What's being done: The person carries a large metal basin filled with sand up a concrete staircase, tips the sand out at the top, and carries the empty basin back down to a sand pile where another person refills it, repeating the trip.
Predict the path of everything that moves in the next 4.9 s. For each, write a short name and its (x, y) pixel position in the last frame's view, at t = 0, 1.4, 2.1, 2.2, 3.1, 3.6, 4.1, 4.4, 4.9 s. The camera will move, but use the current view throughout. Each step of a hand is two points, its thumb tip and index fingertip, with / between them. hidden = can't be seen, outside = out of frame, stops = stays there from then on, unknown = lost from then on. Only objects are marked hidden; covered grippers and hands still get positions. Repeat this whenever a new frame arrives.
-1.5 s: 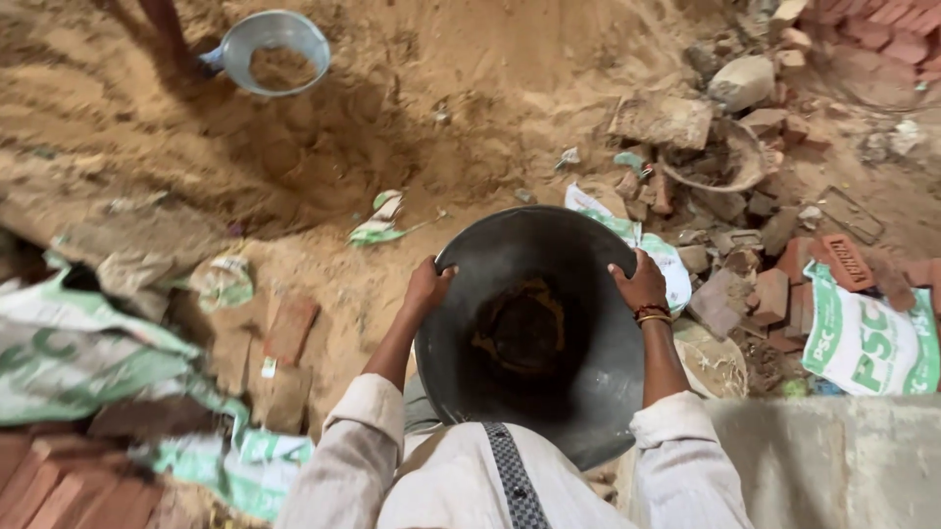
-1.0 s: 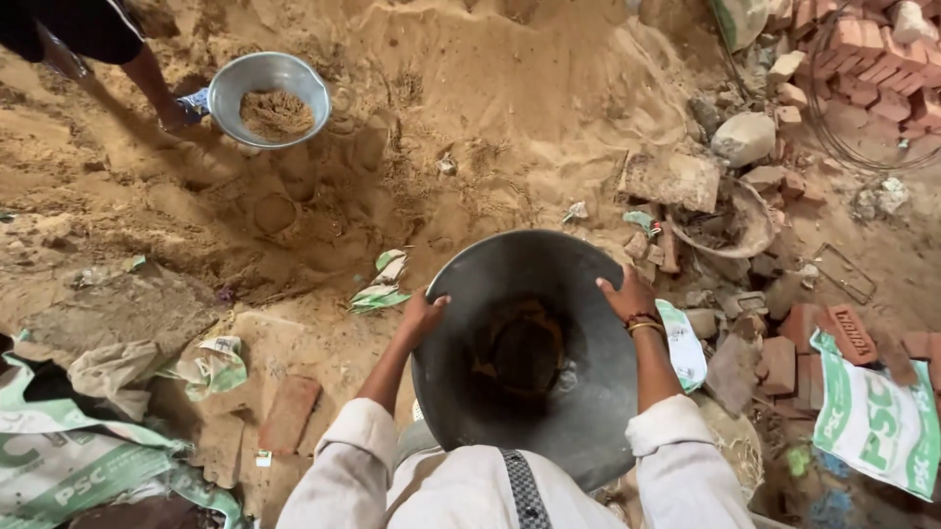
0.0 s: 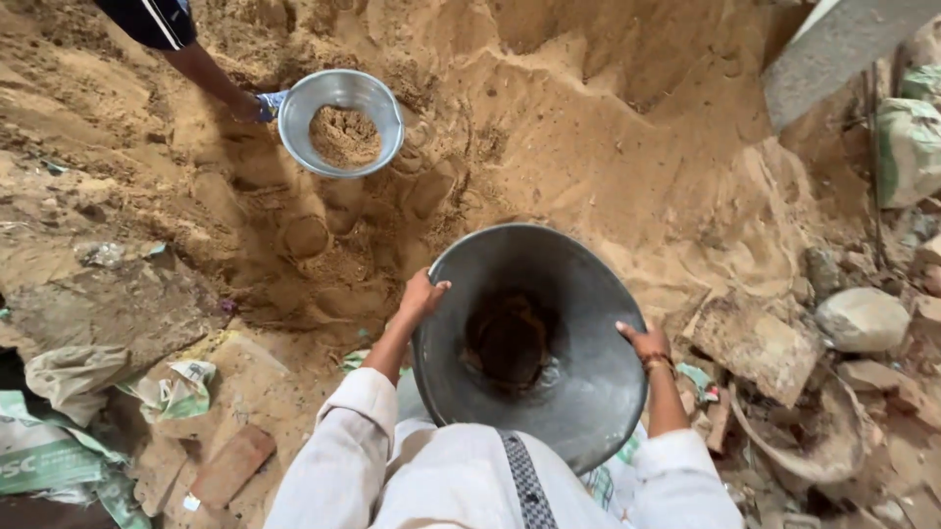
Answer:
dark empty metal basin: (526, 347) (481, 209) stops
metal basin with sand: (341, 123) (341, 123) (341, 123) (341, 123) (345, 140) (333, 209) (348, 216) (354, 219) (381, 227)
left hand: (449, 282)/(434, 272) (406, 274)/(395, 290) (384, 250)/(379, 256) (395, 250)/(393, 254) (416, 258)/(424, 256) (363, 284)/(370, 299) (359, 283)/(374, 293) (357, 287)/(370, 294) (332, 288)/(343, 302)
right hand: (616, 327)/(639, 326) (541, 259)/(547, 251) (512, 204)/(513, 206) (489, 201)/(490, 203) (381, 179)/(380, 183) (385, 274)/(384, 276) (377, 177)/(377, 175) (360, 171)/(364, 165) (410, 169)/(428, 167)

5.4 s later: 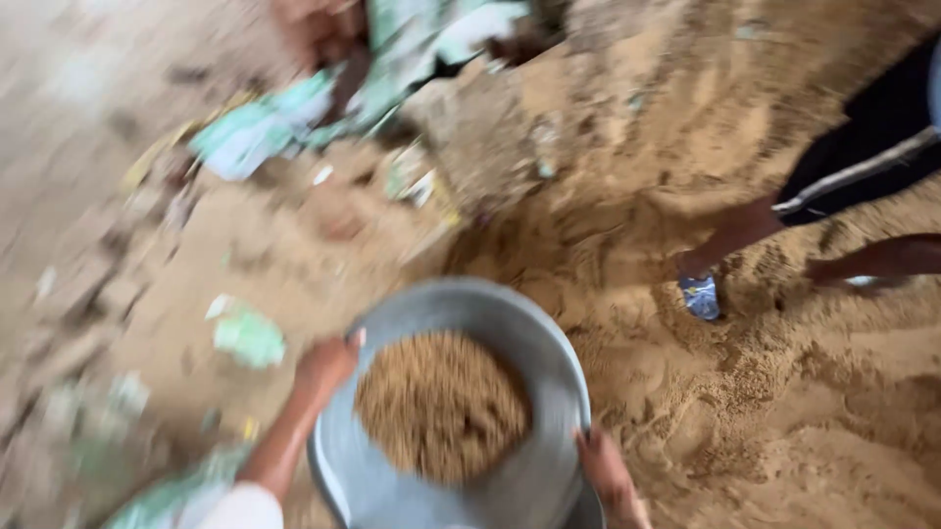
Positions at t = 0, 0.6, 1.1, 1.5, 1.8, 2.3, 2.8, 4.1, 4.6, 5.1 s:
metal basin with sand: (448, 411) (375, 416) (318, 351) (246, 313) (182, 265) (36, 209) outside outside outside outside
left hand: (361, 339)/(342, 356) (201, 410)/(202, 429) (108, 325)/(115, 334) (20, 256)/(34, 285) outside outside outside outside outside outside
right hand: (574, 433)/(584, 433) (475, 377)/(501, 375) (406, 322)/(434, 323) (314, 256)/(354, 261) (158, 141)/(193, 133) outside/(43, 88) outside outside outside outside

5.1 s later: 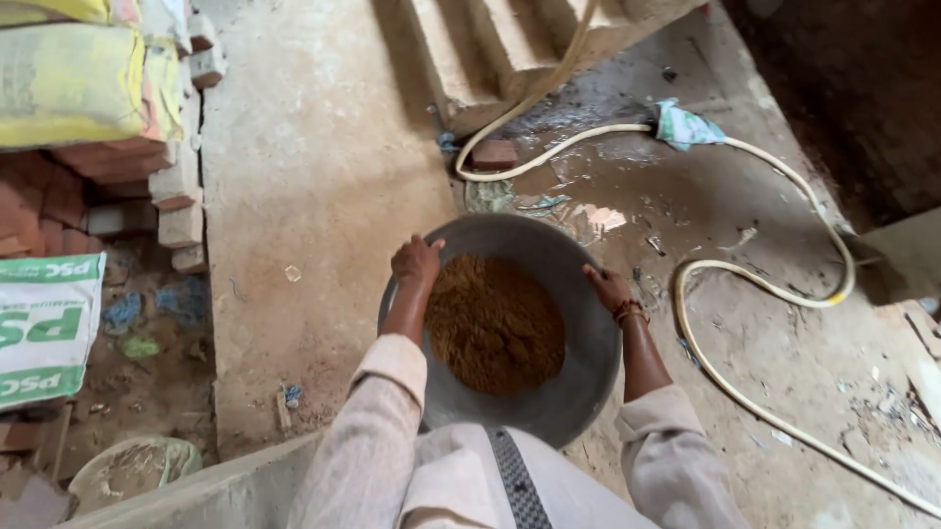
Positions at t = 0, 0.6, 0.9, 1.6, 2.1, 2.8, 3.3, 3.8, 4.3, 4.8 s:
metal basin with sand: (500, 331) (454, 193) (438, 145) (406, 45) outside outside outside outside outside outside
left hand: (443, 240)/(418, 250) (391, 113)/(369, 125) (371, 66)/(349, 79) outside outside outside outside outside outside outside
right hand: (584, 264)/(595, 280) (520, 128)/(528, 144) (500, 80)/(508, 99) outside/(487, 21) outside outside outside outside outside outside

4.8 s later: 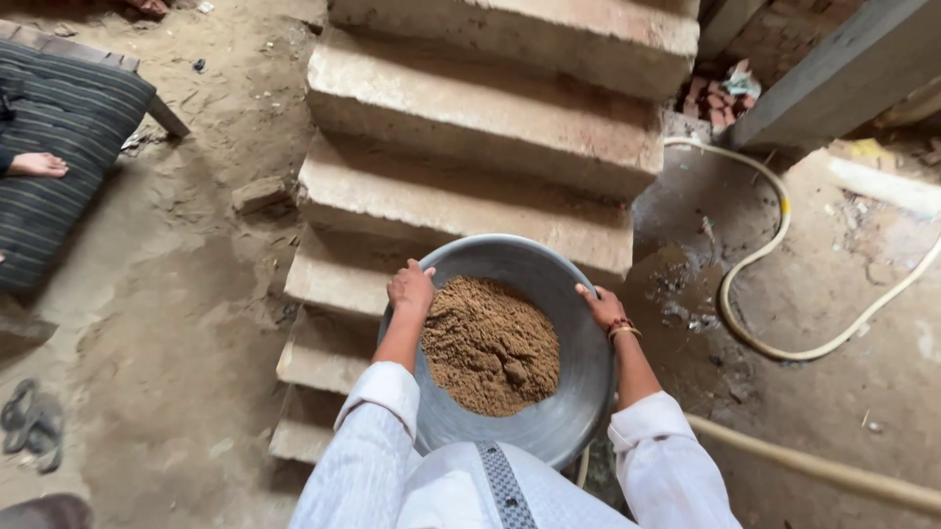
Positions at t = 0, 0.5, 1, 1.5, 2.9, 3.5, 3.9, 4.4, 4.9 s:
metal basin with sand: (497, 351) (468, 264) (476, 194) (492, 152) outside outside outside outside outside
left hand: (433, 267)/(414, 270) (387, 179)/(368, 186) (394, 107)/(370, 119) (420, 59)/(395, 71) outside outside outside outside outside
right hand: (577, 285)/(585, 291) (549, 180)/(562, 195) (565, 106)/(579, 127) (587, 81)/(595, 102) outside outside outside outside outside

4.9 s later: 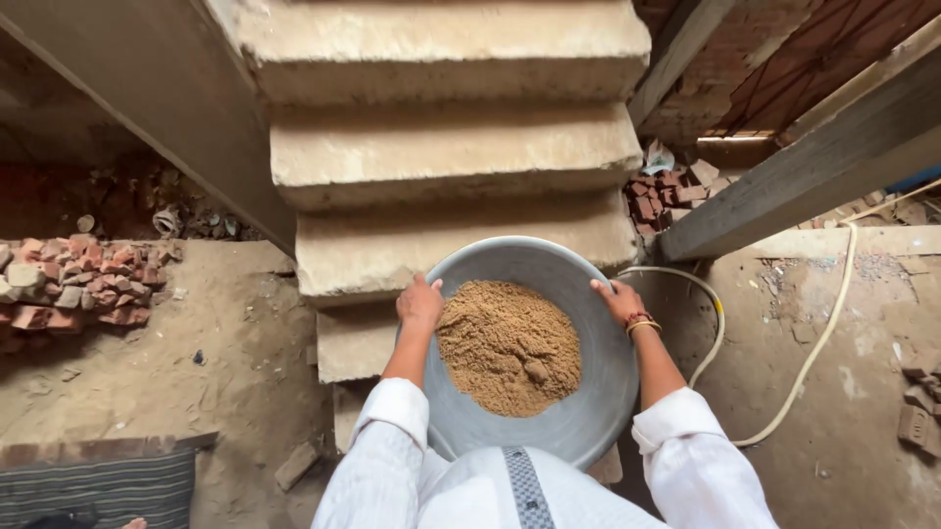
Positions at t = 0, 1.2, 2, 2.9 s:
metal basin with sand: (518, 356) (538, 191) (556, 98) outside
left hand: (438, 277)/(418, 277) (448, 108)/(425, 118) (464, 13)/(441, 32) outside
right hand: (591, 276)/(602, 281) (623, 115)/(629, 133) (652, 17)/(661, 44) outside

